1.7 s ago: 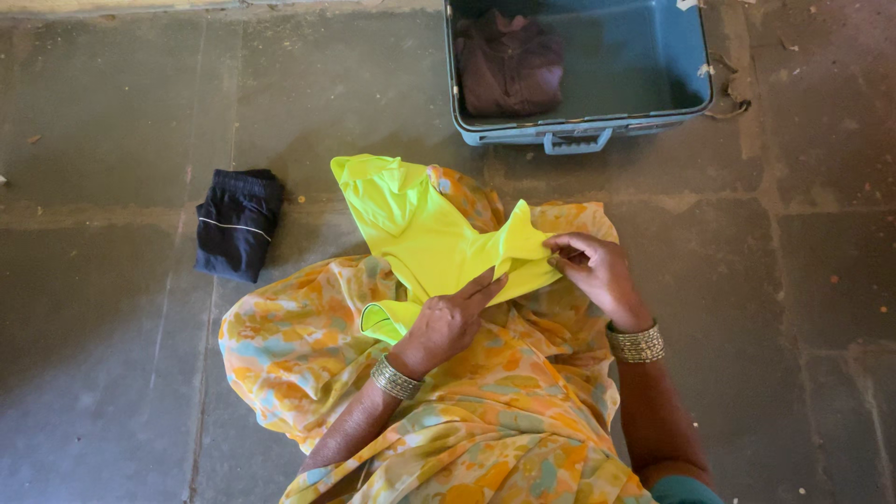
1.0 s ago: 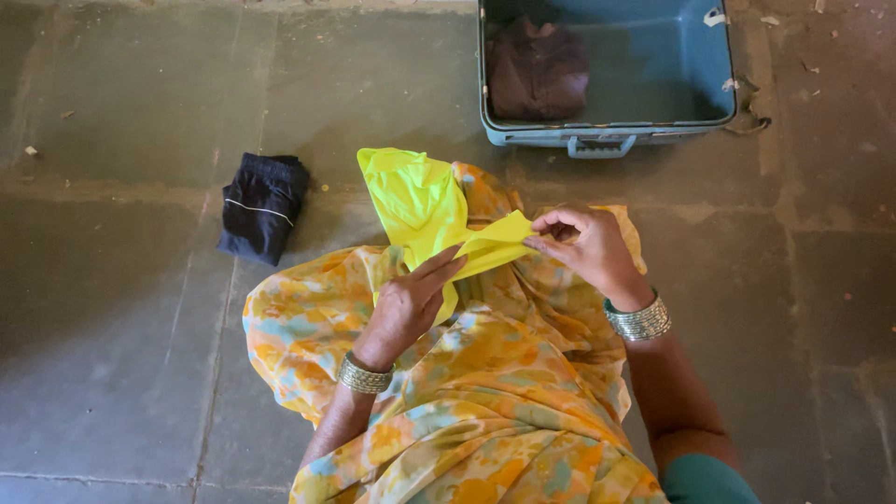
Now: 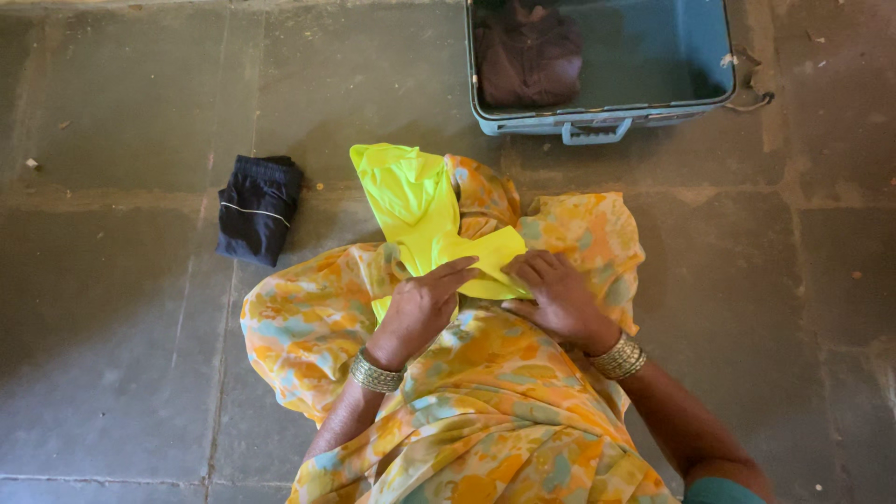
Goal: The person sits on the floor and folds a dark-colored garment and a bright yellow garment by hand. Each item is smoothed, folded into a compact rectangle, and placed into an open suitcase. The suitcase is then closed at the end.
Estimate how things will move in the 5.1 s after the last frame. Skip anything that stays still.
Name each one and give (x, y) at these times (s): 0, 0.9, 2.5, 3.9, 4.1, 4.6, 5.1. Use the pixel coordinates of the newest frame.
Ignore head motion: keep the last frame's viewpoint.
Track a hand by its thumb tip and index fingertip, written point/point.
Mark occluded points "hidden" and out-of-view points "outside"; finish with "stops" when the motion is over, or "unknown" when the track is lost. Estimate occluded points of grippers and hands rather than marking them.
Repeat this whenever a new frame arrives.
neon yellow T-shirt: (431, 238) (447, 213) (488, 220) (320, 29) (376, 142) stops
left hand: (450, 292)/(473, 272) (401, 272)/(393, 253) (349, 308)/(370, 289) (87, 89)/(102, 77) (283, 223)/(296, 216) (313, 238)/(323, 227) (312, 235)/(323, 226)
right hand: (508, 308)/(509, 271) (541, 158)/(531, 142) (609, 85)/(593, 83) outside (467, 151)/(457, 146) (493, 203)/(485, 185) (493, 167)/(494, 165)

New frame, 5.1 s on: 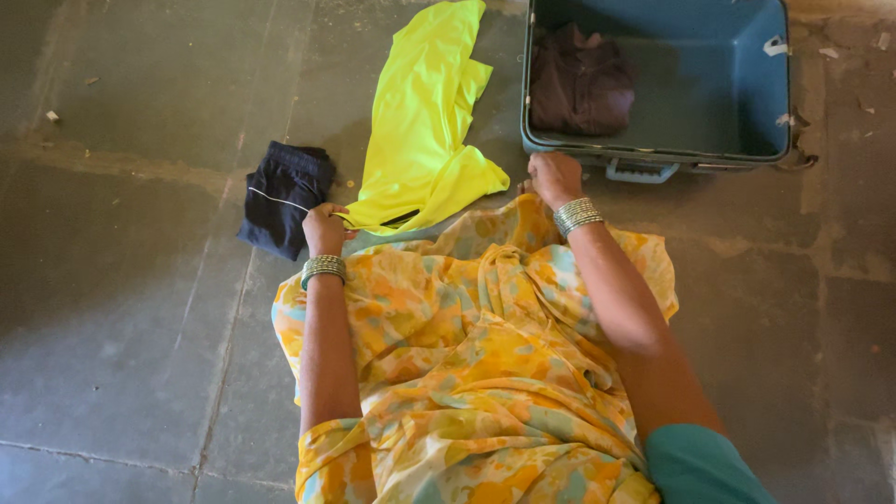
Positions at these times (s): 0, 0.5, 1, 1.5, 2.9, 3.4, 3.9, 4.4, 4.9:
neon yellow T-shirt: (420, 133) (420, 134) (418, 132) (416, 135) (405, 134) (412, 122) (412, 128) (420, 153) (429, 175)
left hand: (335, 220)/(347, 212) (336, 220)/(348, 213) (338, 218)/(351, 211) (337, 217)/(349, 211) (303, 196)/(309, 184) (313, 201)/(319, 191) (286, 214)/(288, 201) (295, 244)/(301, 233) (100, 211)/(110, 187)
right hand: (531, 176)/(533, 175) (517, 179)/(518, 184) (554, 165)/(557, 161) (515, 191)/(516, 192) (479, 198)/(479, 190) (431, 197)/(414, 178) (473, 191)/(477, 186) (519, 201)/(511, 194) (625, 69)/(626, 43)

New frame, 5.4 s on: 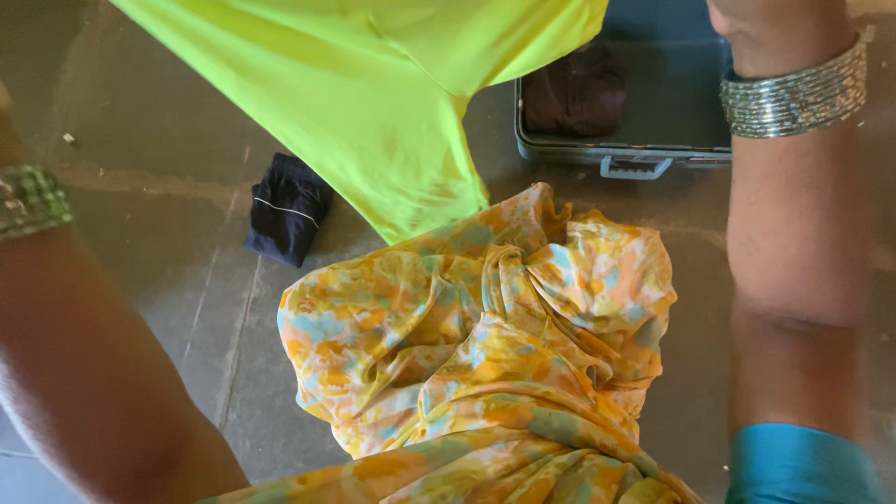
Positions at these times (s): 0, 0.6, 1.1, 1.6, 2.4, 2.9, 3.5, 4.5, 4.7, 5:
neon yellow T-shirt: (385, 91) (385, 56) outside (415, 154) (403, 181) (363, 230) (338, 207) (330, 208) stops
left hand: (128, 47)/(152, 43) outside (248, 32)/(244, 39) (312, 279)/(315, 273) (314, 251)/(314, 237) (219, 251)/(221, 241) (195, 207)/(195, 200) (195, 223)/(195, 215) stops

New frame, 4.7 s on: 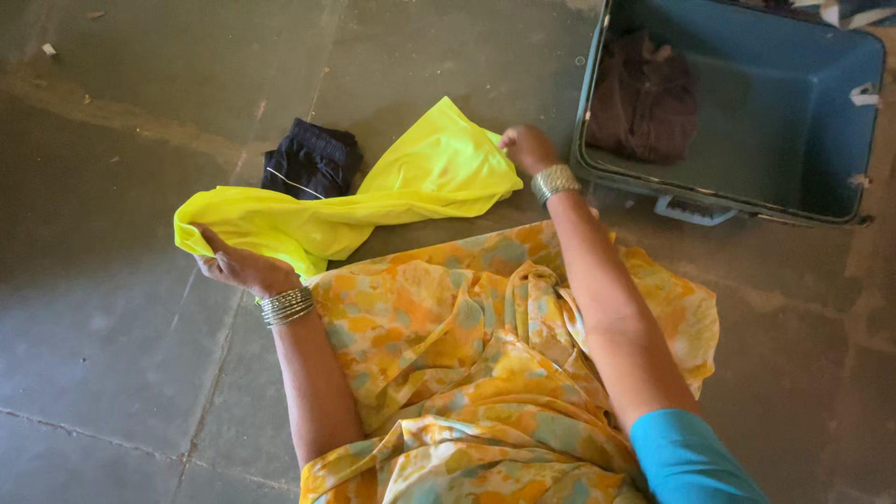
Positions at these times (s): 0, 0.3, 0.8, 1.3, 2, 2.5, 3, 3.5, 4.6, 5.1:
neon yellow T-shirt: (353, 213) (356, 216) (359, 209) (354, 210) (359, 207) (426, 227) (455, 219) (455, 215) (429, 215) (407, 202)
left hand: (196, 225)/(198, 211) (203, 226)/(205, 209) (199, 227)/(202, 212) (204, 227)/(207, 212) (208, 224)/(206, 211) (492, 257)/(481, 214) (484, 229)/(491, 234) (482, 226)/(490, 230) (224, 187)/(256, 184) (107, 136)/(133, 146)
right hand: (506, 148)/(501, 145) (506, 177)/(503, 170) (487, 105)/(478, 104) (509, 176)/(506, 177) (528, 181)/(515, 154) (530, 220)/(507, 186) (527, 205)/(519, 172) (515, 212)/(508, 173) (605, 183)/(612, 139) (701, 207)/(711, 157)

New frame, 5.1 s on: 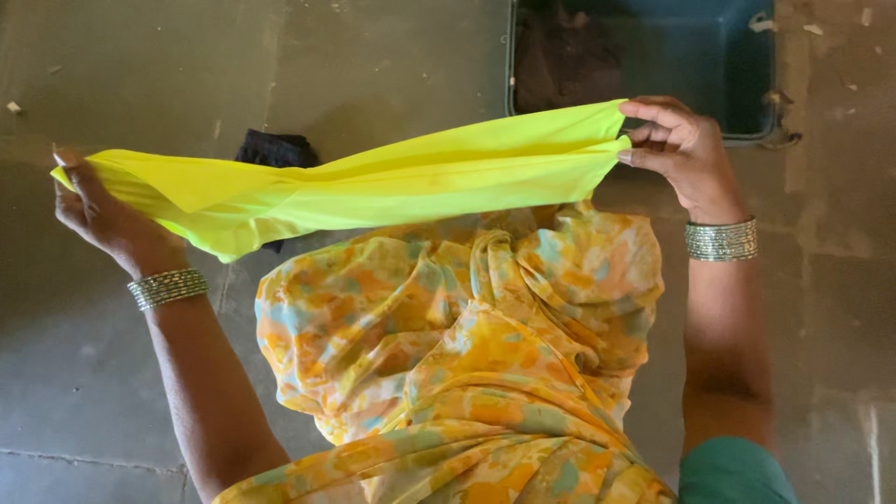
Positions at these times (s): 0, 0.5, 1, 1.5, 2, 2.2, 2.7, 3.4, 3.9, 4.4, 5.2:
neon yellow T-shirt: (350, 189) (444, 254) (445, 255) (448, 258) (449, 256) (452, 258) (474, 258) (473, 261) (473, 264) (487, 255) (372, 262)
left hand: (65, 165)/(93, 174) (190, 271)/(215, 271) (178, 280)/(206, 276) (179, 282)/(209, 278) (164, 288)/(182, 281) (163, 292)/(199, 304) (373, 298)/(354, 276) (384, 284)/(382, 286) (418, 311)/(404, 279) (425, 282)/(416, 273) (498, 242)/(511, 226)
right hand: (625, 155)/(625, 108) (667, 277)/(668, 239) (664, 259)/(673, 243) (670, 252)/(677, 237) (666, 282)/(667, 274) (669, 284)/(669, 275) (655, 295)/(665, 271) (663, 289)/(665, 273) (665, 282)/(668, 272) (722, 263)/(718, 251) (414, 282)/(373, 242)

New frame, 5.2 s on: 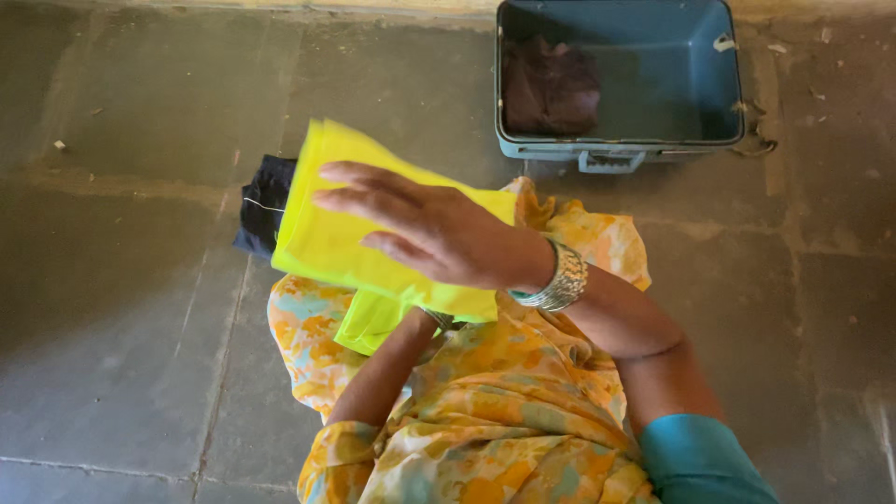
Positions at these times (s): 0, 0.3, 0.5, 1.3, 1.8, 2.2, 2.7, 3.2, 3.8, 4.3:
neon yellow T-shirt: (357, 252) (433, 251) (434, 235) (456, 169) (425, 152) (393, 57) (417, 169) (418, 172) (425, 160) (426, 163)
left hand: (479, 248)/(491, 234) (444, 252)/(459, 240) (432, 248)/(447, 236) (374, 160)/(372, 150) (341, 103)/(321, 84) (326, 70)/(320, 55) (400, 234)/(400, 234) (404, 229)/(404, 240) (375, 202)/(364, 174) (363, 201)/(368, 200)
right hand: (382, 238)/(343, 193) (482, 182)/(468, 158) (489, 191)/(471, 164) (534, 106)/(546, 83) (478, 76)/(473, 65) (466, 41)/(462, 35) (472, 214)/(478, 222) (478, 209)/(485, 211) (454, 213)/(451, 195) (456, 215)/(452, 196)

